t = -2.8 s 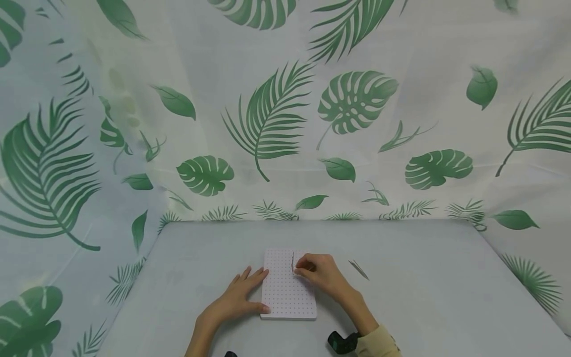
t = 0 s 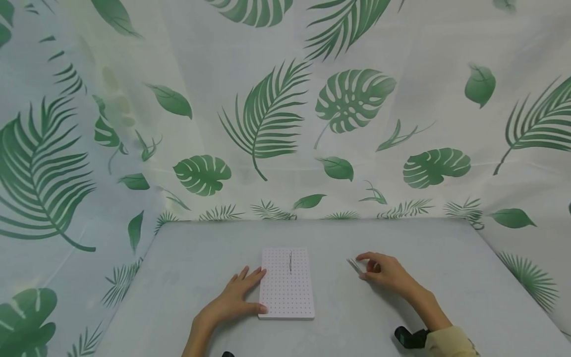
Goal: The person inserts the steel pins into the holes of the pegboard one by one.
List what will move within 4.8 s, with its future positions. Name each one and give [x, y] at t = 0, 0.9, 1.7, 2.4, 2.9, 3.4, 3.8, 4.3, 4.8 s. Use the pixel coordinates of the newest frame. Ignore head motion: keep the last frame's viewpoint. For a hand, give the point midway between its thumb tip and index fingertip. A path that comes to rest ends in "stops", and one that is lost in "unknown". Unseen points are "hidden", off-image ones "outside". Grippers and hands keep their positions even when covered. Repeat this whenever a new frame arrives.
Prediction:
steel pin: hidden hidden hidden [359, 267] [356, 269] [350, 268] [348, 268] [341, 269] [330, 271]
right hand: [367, 268] [362, 267] [367, 265] [370, 261] [365, 268] [360, 268] [358, 268] [352, 269] [341, 272]

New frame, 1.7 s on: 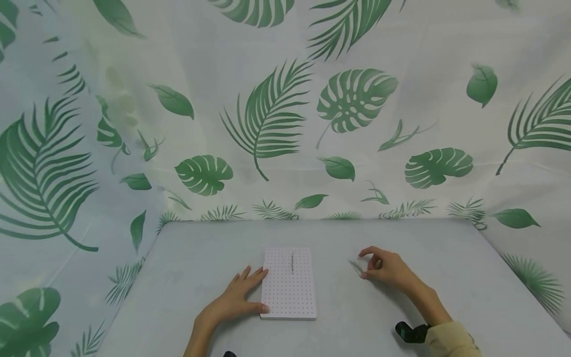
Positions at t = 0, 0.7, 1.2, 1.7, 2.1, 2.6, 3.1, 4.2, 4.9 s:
steel pin: hidden [361, 267] [358, 269] [352, 268] [349, 268] [343, 269] [331, 271] [321, 275] [308, 271]
right hand: [369, 265] [371, 262] [367, 268] [362, 268] [359, 269] [354, 270] [343, 272] [331, 275] [317, 269]

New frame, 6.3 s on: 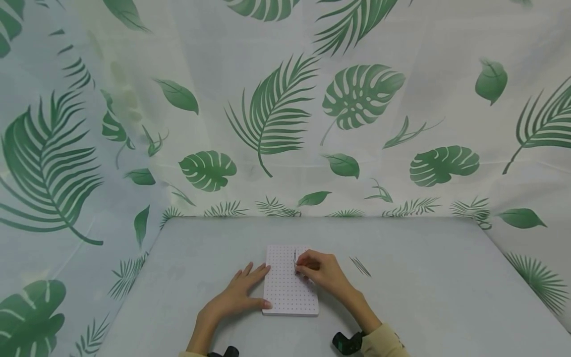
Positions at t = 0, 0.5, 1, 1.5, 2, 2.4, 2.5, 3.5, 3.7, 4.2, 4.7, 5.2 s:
right hand: [306, 267] [305, 270] [312, 271] [327, 266] [347, 263] [360, 260] [364, 260] [366, 263] [366, 263] [366, 264] [373, 260] [378, 258]

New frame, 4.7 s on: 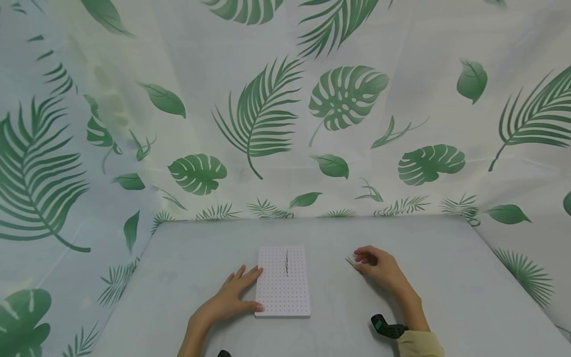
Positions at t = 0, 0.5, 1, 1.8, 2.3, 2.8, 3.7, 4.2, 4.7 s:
steel pin: [358, 262] [359, 260] [356, 261] [341, 263] [331, 262] [321, 262] [297, 265] [293, 261] [290, 255]
right hand: [364, 259] [369, 257] [367, 254] [351, 254] [342, 255] [331, 257] [307, 262] [303, 257] [301, 250]

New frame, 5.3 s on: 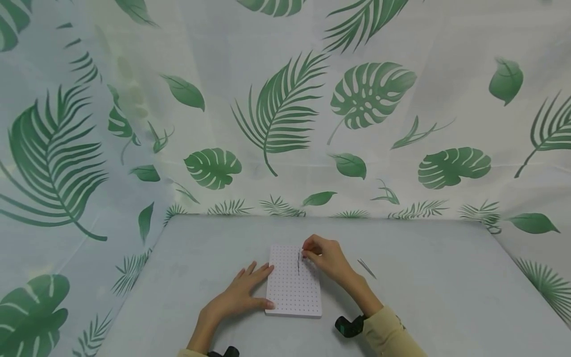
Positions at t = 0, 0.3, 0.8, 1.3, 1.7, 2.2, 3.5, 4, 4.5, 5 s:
steel pin: hidden hidden hidden hidden hidden hidden [366, 265] [366, 265] [371, 262] [376, 259]
right hand: [313, 252] [314, 252] [330, 254] [347, 258] [357, 259] [373, 261] [373, 265] [372, 266] [379, 262] [385, 259]

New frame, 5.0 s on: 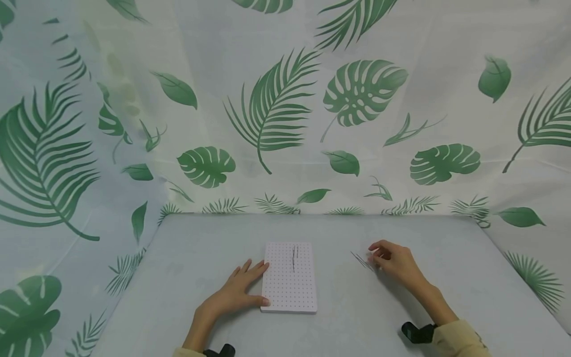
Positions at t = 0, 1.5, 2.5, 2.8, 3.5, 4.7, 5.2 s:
steel pin: [369, 255] [338, 251] [315, 250] [308, 250] [298, 254] stops
right hand: [379, 255] [348, 250] [325, 246] [318, 247] [309, 249] [314, 255] [330, 257]

